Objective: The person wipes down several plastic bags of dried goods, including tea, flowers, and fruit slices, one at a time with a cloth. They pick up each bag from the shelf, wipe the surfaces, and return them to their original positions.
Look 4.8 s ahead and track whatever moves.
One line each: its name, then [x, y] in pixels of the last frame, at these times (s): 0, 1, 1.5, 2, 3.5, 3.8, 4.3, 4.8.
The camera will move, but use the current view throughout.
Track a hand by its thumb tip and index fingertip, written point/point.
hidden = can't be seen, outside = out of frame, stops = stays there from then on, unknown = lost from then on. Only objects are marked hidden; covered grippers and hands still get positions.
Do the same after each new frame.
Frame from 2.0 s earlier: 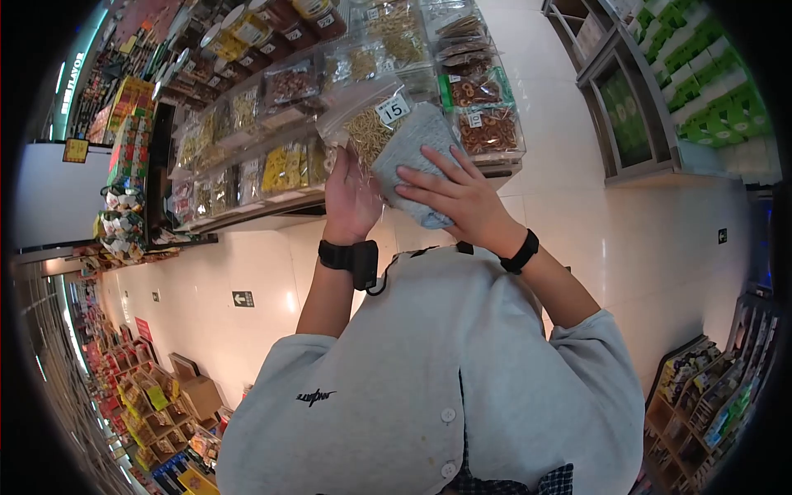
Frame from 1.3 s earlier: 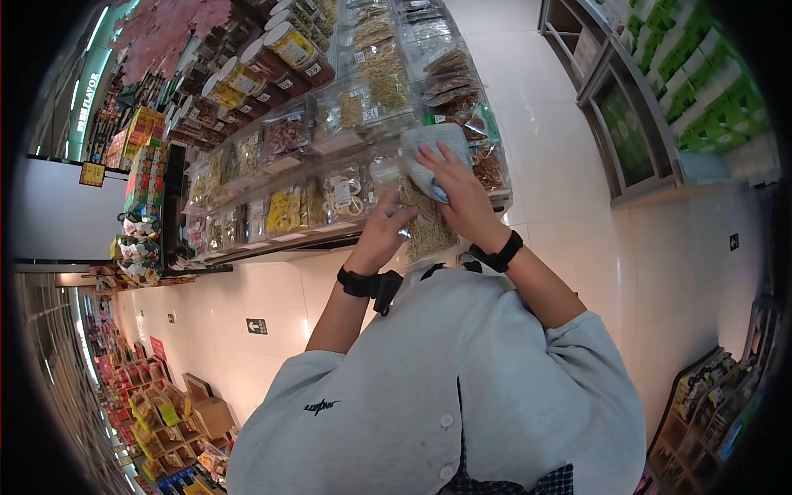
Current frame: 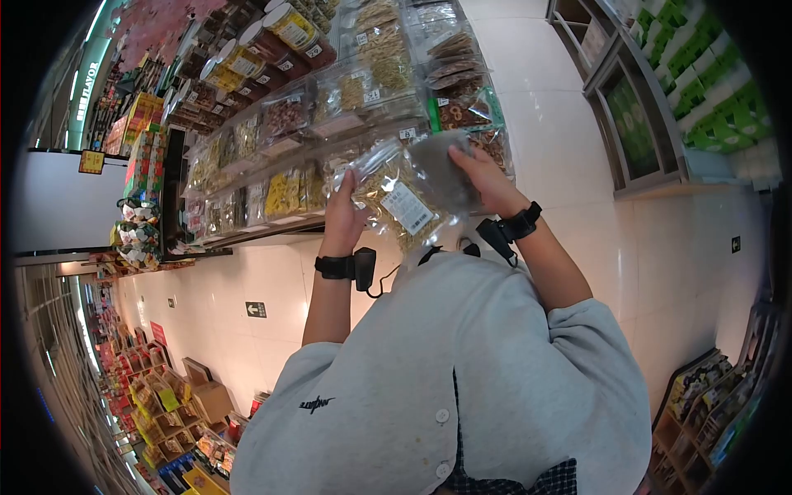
light blue-grey cloth: [443, 170] [386, 143] [380, 164] [326, 219] [346, 180] [332, 156] [388, 140] [412, 165]
bag of thin pale dried flowers, labelled 15: [396, 198] [379, 193] [336, 186] [306, 199] [334, 130] [347, 105] [358, 89] [364, 86]
left hand: [345, 171]/[363, 170] [316, 171]/[348, 148] [295, 186]/[332, 168] [281, 216]/[309, 196] [312, 157]/[296, 140] [319, 122]/[310, 107] [340, 109]/[332, 90] [347, 125]/[350, 129]
right hand: [445, 152]/[434, 155] [393, 181]/[380, 137] [413, 202]/[374, 178] [364, 256]/[326, 247] [343, 158]/[343, 144] [334, 133]/[338, 125] [393, 127]/[401, 122] [424, 144]/[424, 149]

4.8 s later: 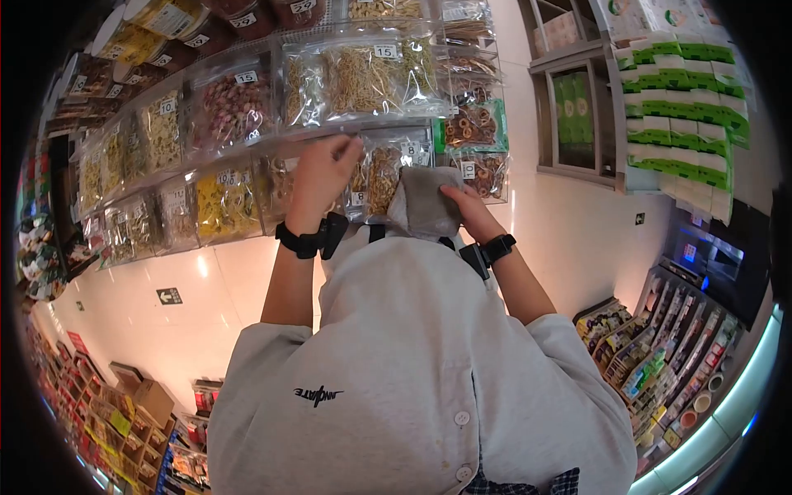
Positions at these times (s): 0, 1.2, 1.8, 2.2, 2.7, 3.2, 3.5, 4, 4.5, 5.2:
light blue-grey cloth: [427, 202] [474, 281] [381, 378] [367, 399] [365, 375] [369, 375] [373, 386] [392, 382] [363, 373] [355, 381]
bag of golden dried peel strips, labelled 8: [384, 173] [390, 244] [387, 282] [386, 305] [293, 315] [297, 322] [315, 328] [332, 325] [347, 319] [366, 310]
left hand: [361, 152]/[355, 151] [402, 286]/[393, 261] [383, 351]/[370, 329] [375, 360]/[357, 341] [321, 353]/[329, 332] [320, 355]/[331, 336] [322, 368]/[340, 346] [337, 367]/[341, 341] [331, 377]/[349, 352] [318, 364]/[331, 340]
right hand: [447, 183]/[438, 180] [475, 306]/[472, 291] [394, 385]/[369, 399] [381, 405]/[355, 420] [384, 384]/[364, 390] [383, 385]/[367, 388] [384, 391]/[367, 398] [399, 382]/[394, 387] [374, 385]/[354, 391] [364, 392]/[347, 398]

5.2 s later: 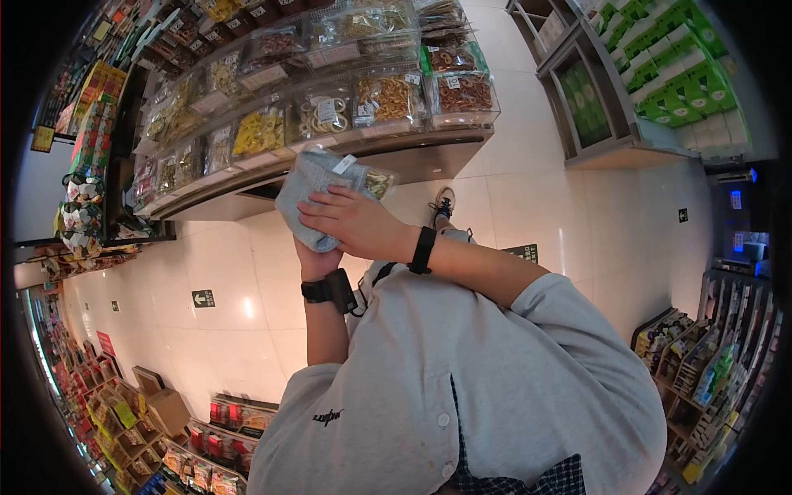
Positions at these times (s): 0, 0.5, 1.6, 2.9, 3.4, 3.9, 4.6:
light blue-grey cloth: [321, 196] [342, 175] [353, 185] [344, 187] [418, 164] [384, 161] [442, 108]
bag of golden dried peel strips, labelled 8: [361, 186] [300, 186] [320, 174] [307, 173] [338, 185] [371, 158] [402, 119]
left hand: [295, 211]/[316, 192] [276, 204]/[304, 181] [304, 191]/[336, 172] [291, 187]/[322, 168] [280, 186]/[297, 166] [354, 146]/[371, 136] [390, 109]/[383, 116]
right hand: [334, 236]/[306, 216] [366, 220]/[333, 198] [354, 226]/[337, 189] [362, 230]/[323, 212] [421, 159]/[415, 152] [379, 186]/[379, 151] [432, 86]/[416, 96]

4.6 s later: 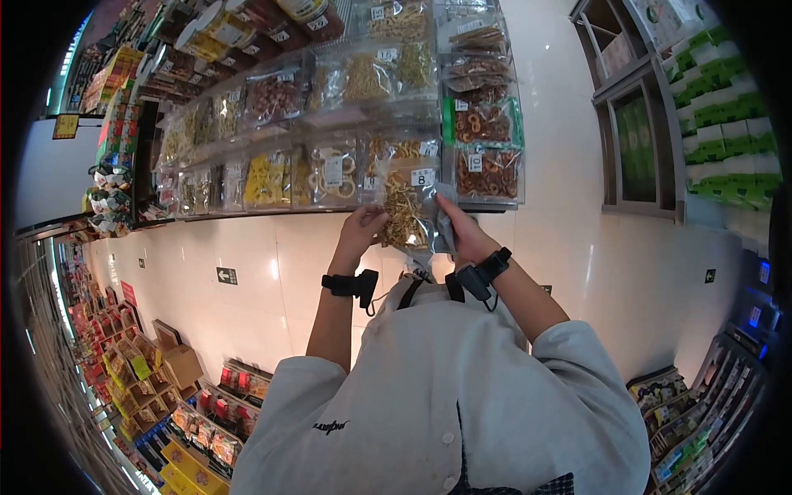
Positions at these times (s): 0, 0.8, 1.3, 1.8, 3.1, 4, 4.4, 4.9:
light blue-grey cloth: [443, 225] [506, 188] [524, 152] [532, 172] [610, 234] [640, 133] [678, 174] [684, 153]
bag of golden dried peel strips, labelled 8: [407, 205] [399, 160] [399, 157] [395, 166] stops
bag of red-brown dried fruit slices, labelled 10: [488, 173] [488, 173] [488, 173] [488, 173] [551, 267] [643, 202] [661, 191] [676, 183]
left hand: [386, 214]/[382, 211] [372, 165]/[361, 157] [371, 164]/[359, 153] [494, 196]/[500, 206] [544, 286]/[538, 269] [652, 212]/[629, 216] [659, 196]/[645, 196] [683, 173]/[665, 175]
right hand: [436, 195]/[418, 200] [532, 163]/[515, 169] [532, 121]/[526, 129] [529, 153]/[523, 160] [615, 214]/[603, 214] [653, 146]/[632, 132] [683, 181]/[689, 188] [680, 154]/[690, 149]

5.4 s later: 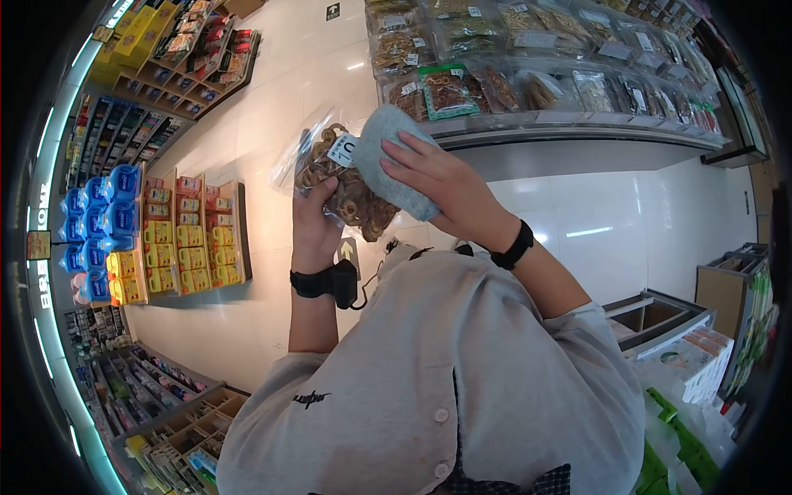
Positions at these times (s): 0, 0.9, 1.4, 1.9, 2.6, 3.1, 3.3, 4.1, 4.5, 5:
light blue-grey cloth: [398, 161] [354, 133] [323, 167] [362, 197] [430, 148] [438, 159] [411, 125] [369, 142] [363, 162] [371, 189]
bag of red-brown dried fruit slices, labelled 10: [346, 179] [356, 195] [352, 227] [308, 177] [395, 168] [380, 177] [383, 180] [362, 198] [342, 190] [329, 170]
left hand: [335, 179]/[328, 150] [313, 162]/[343, 142] [300, 182]/[324, 164] [264, 180]/[296, 155] [358, 165]/[340, 145] [337, 166]/[364, 156] [337, 164]/[369, 148] [317, 186]/[344, 163] [302, 177]/[333, 156] [295, 178]/[323, 158]
right hand: [415, 202]/[386, 163] [361, 178]/[342, 125] [347, 209]/[304, 174] [387, 228]/[347, 217] [415, 154]/[405, 145] [433, 158]/[427, 148] [407, 168]/[408, 123] [389, 187]/[351, 142] [388, 200]/[352, 158] [381, 230]/[346, 207]

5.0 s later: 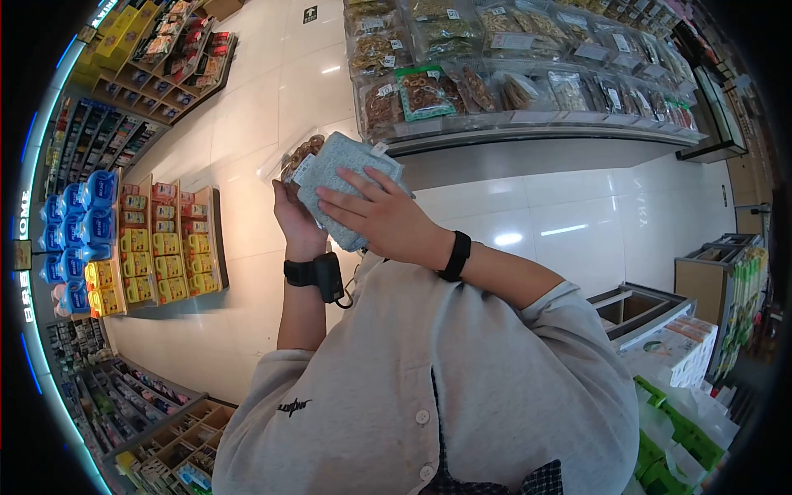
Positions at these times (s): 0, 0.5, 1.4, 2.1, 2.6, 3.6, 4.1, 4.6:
light blue-grey cloth: [350, 188] [342, 200] [339, 197] [352, 192] [357, 149] [418, 169] [410, 132] [412, 90]
bag of red-brown dried fruit slices, labelled 10: [307, 171] [296, 166] [312, 170] [310, 179] [336, 192] [390, 189] [391, 174] [389, 107]
left hand: [273, 179]/[301, 159] [267, 179]/[294, 154] [284, 185]/[315, 166] [275, 191]/[303, 174] [301, 180]/[324, 158] [365, 184]/[375, 175] [379, 162]/[388, 156] [377, 100]/[384, 103]
right hand: [361, 230]/[326, 207] [360, 237]/[320, 226] [353, 235]/[319, 220] [377, 230]/[338, 218] [354, 192]/[339, 141] [403, 170]/[395, 164] [409, 162]/[407, 125] [414, 111]/[407, 88]

